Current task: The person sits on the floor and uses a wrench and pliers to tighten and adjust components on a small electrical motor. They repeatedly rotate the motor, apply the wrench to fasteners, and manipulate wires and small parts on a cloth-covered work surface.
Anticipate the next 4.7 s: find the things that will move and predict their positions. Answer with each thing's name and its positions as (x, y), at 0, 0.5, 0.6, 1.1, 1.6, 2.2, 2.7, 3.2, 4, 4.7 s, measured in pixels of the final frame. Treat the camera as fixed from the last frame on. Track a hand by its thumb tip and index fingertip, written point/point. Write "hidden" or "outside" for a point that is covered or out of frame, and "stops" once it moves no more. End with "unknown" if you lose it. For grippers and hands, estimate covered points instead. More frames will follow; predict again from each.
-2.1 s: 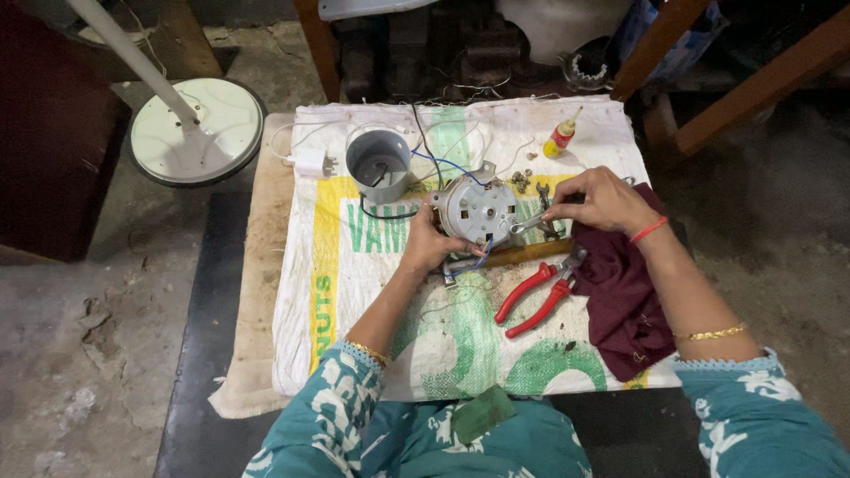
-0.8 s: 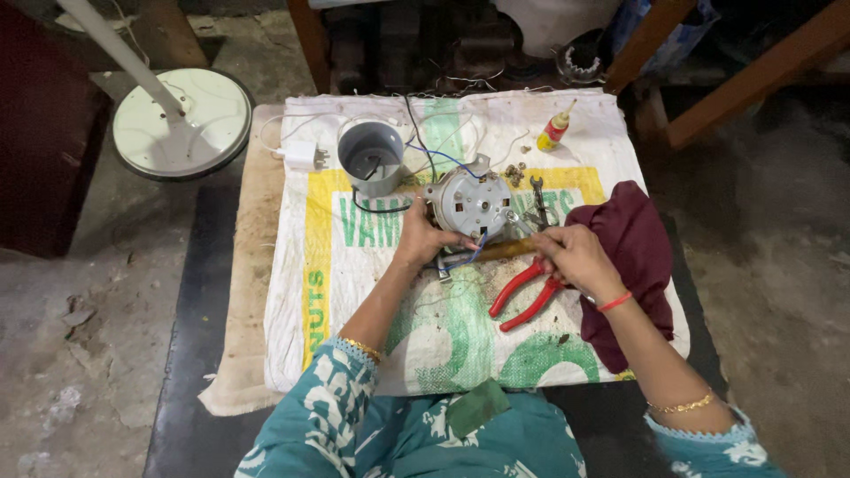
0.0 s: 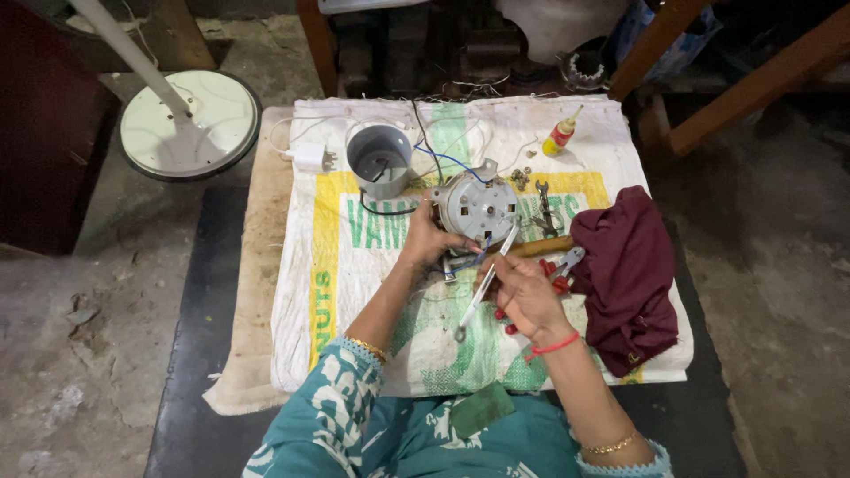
long silver ring wrench: (486, 280) (594, 209) (582, 206) (568, 179) (558, 175) (575, 240) (475, 280) (495, 280) (563, 161) (545, 211)
right hand: (498, 258)/(483, 270) (566, 212)/(566, 207) (554, 214)/(555, 211) (538, 206)/(547, 191) (532, 204)/(538, 193) (537, 226)/(552, 236) (499, 243)/(484, 252) (499, 253)/(486, 264) (527, 179)/(529, 172) (516, 199)/(518, 215)

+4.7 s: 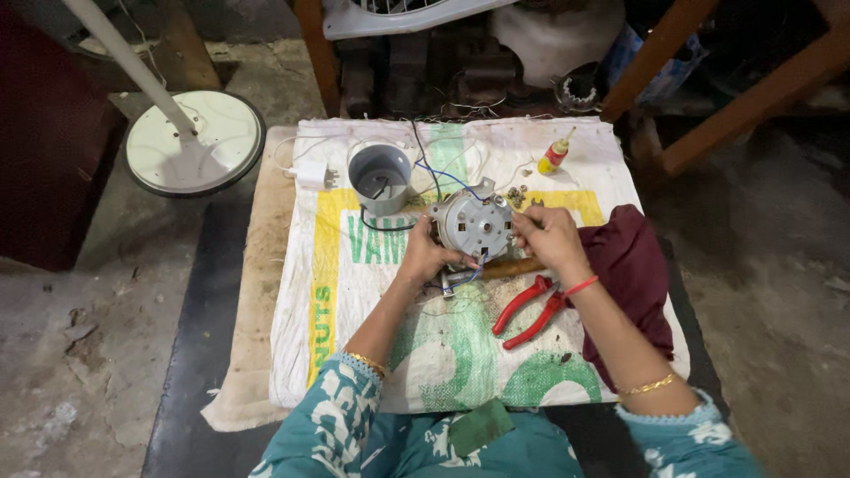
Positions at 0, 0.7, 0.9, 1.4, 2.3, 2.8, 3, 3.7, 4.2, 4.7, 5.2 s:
round grey electric motor with wires: (475, 226) (476, 227) (477, 228) (476, 228) (472, 221) (470, 223) (466, 229) (434, 214) (437, 210) (454, 212) (451, 211)
long silver ring wrench: (542, 228) (558, 191) (559, 180) (552, 162) (534, 247) (555, 217) (539, 207) stops
hammer with wooden handle: (507, 268) (507, 268) (507, 268) (507, 268) (507, 268) (507, 268) (507, 268) (502, 269) (540, 290) (528, 278) (526, 276)
left hand: (464, 259)/(453, 212) (468, 262)/(454, 209) (468, 262)/(454, 209) (471, 265)/(455, 208) (469, 258)/(453, 204) (461, 259)/(443, 215) (459, 241)/(443, 217) (414, 223)/(419, 219) (417, 217)/(426, 211) (427, 212)/(438, 205) (427, 209)/(440, 200)
right hand: (513, 216)/(515, 232) (526, 200)/(532, 199) (524, 198)/(529, 195) (518, 191)/(527, 187) (511, 211)/(508, 240) (536, 205)/(545, 195) (500, 276)/(519, 276) (488, 284)/(481, 261) (540, 298)/(534, 285) (518, 267)/(522, 254) (508, 262)/(514, 249)

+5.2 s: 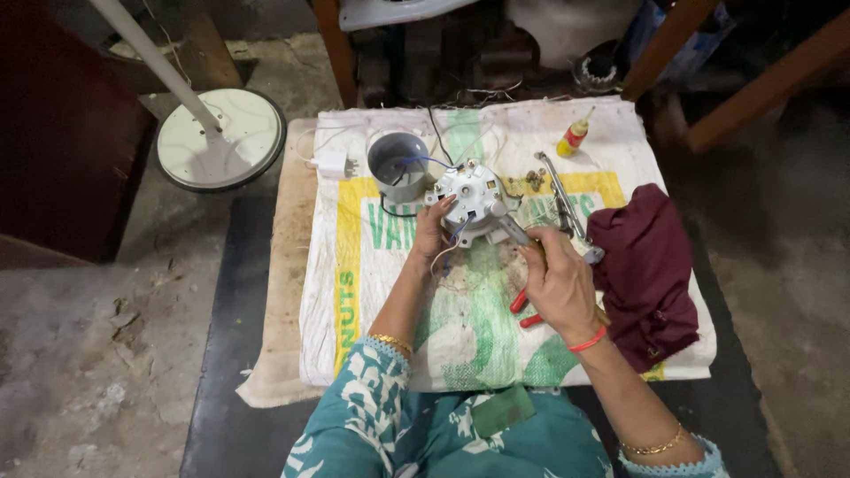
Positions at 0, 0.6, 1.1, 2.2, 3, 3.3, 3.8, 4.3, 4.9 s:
round grey electric motor with wires: (469, 198) (469, 199) (472, 208) (481, 216) (482, 216) (485, 215) (489, 216) (489, 214) (487, 206)
hammer with wooden handle: (545, 255) (570, 232) (565, 227) (563, 210) (541, 226) (526, 224) (529, 204) (546, 209) (550, 276)
left hand: (445, 197)/(458, 188) (446, 200)/(457, 193) (447, 210)/(451, 203) (461, 217)/(461, 203) (466, 217)/(465, 201) (471, 217)/(468, 202) (472, 220)/(471, 204) (469, 214)/(469, 199) (471, 218)/(471, 210)
right hand: (527, 246)/(533, 233) (573, 239)/(582, 227) (558, 227)/(568, 219) (554, 205)/(563, 206) (516, 210)/(527, 207) (500, 208)/(511, 201) (519, 199)/(531, 191) (536, 203)/(548, 195) (540, 286)/(554, 269)

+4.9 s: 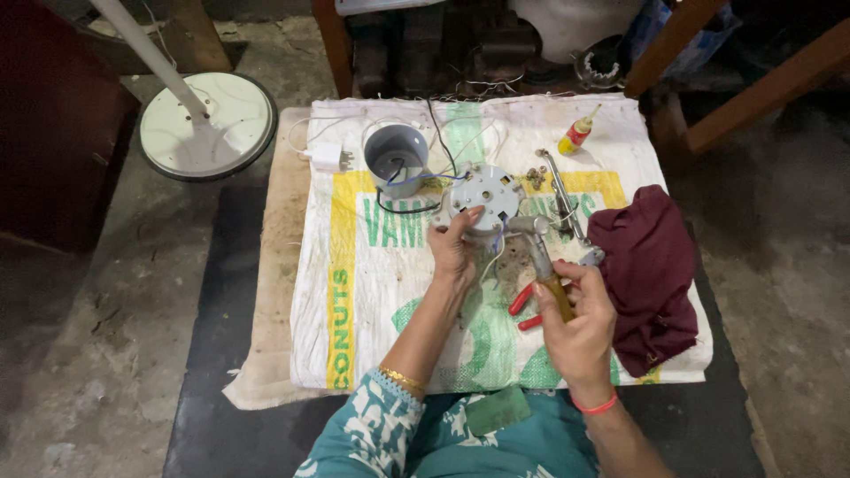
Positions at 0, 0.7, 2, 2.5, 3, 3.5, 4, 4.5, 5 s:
round grey electric motor with wires: (483, 202) (485, 200) (461, 226) (460, 224) (479, 233) (482, 227) (487, 232) stops
long silver ring wrench: (562, 194) (562, 194) (562, 194) (562, 194) (567, 181) (590, 179) (577, 208) (573, 196) (575, 188)
hammer with wooden handle: (549, 276) (567, 269) (579, 236) stops
left hand: (468, 214)/(468, 206) (478, 212)/(470, 201) (442, 240)/(444, 217) (433, 226)/(442, 223) (461, 249)/(463, 222) (467, 242)/(471, 219) (470, 244)/(477, 215) stops
right hand: (538, 287)/(553, 269) (552, 278)/(569, 264) (539, 247)/(545, 246) (577, 182)/(583, 185) (547, 185)/(567, 177) (571, 155)/(577, 153) (548, 199)/(550, 192) (545, 195)/(546, 185) (546, 194)/(555, 185)

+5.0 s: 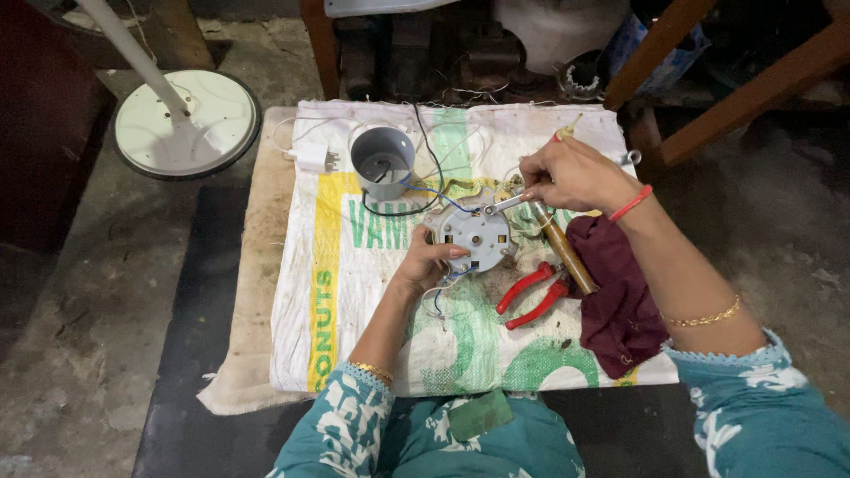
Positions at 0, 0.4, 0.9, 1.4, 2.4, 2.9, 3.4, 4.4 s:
long silver ring wrench: (562, 183) (547, 254) (567, 226) (569, 189) (554, 198) (513, 256) (558, 260) (534, 238)
right hand: (529, 200)/(538, 192) (518, 235)/(528, 239) (544, 216)/(543, 206) (528, 205)/(530, 195) (519, 202)/(525, 198) (501, 238)/(505, 241) (513, 256)/(513, 243) (504, 253)/(500, 244)

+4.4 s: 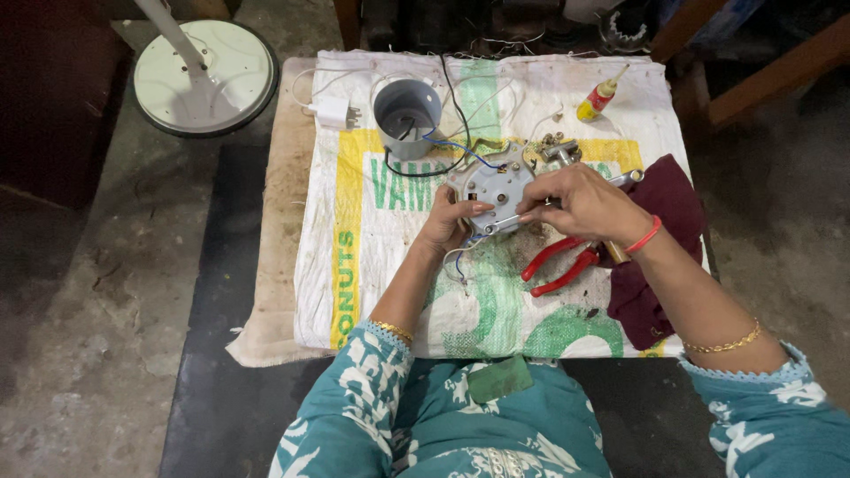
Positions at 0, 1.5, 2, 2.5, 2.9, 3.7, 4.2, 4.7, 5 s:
round grey electric motor with wires: (497, 194) (497, 197) (496, 197) (498, 203) (498, 206) (497, 202) (499, 207) stops
long silver ring wrench: (563, 203) (491, 280) (528, 276) (601, 160) (593, 132) (566, 219) (607, 172) (591, 127) (591, 131)
left hand: (482, 208)/(486, 180) (480, 208)/(481, 179) (479, 209)/(486, 179) (481, 213)/(484, 176) (483, 220)/(483, 179) (480, 215)/(479, 181) (486, 219)/(489, 180) (484, 225)/(485, 181) (485, 227)/(485, 179)
right hand: (529, 218)/(525, 209) (489, 266)/(494, 277) (507, 260)/(502, 262) (552, 171)/(555, 162) (550, 168)/(553, 158) (537, 195)/(547, 205) (555, 184)/(572, 177) (546, 172)/(565, 156) (551, 163)/(561, 156)

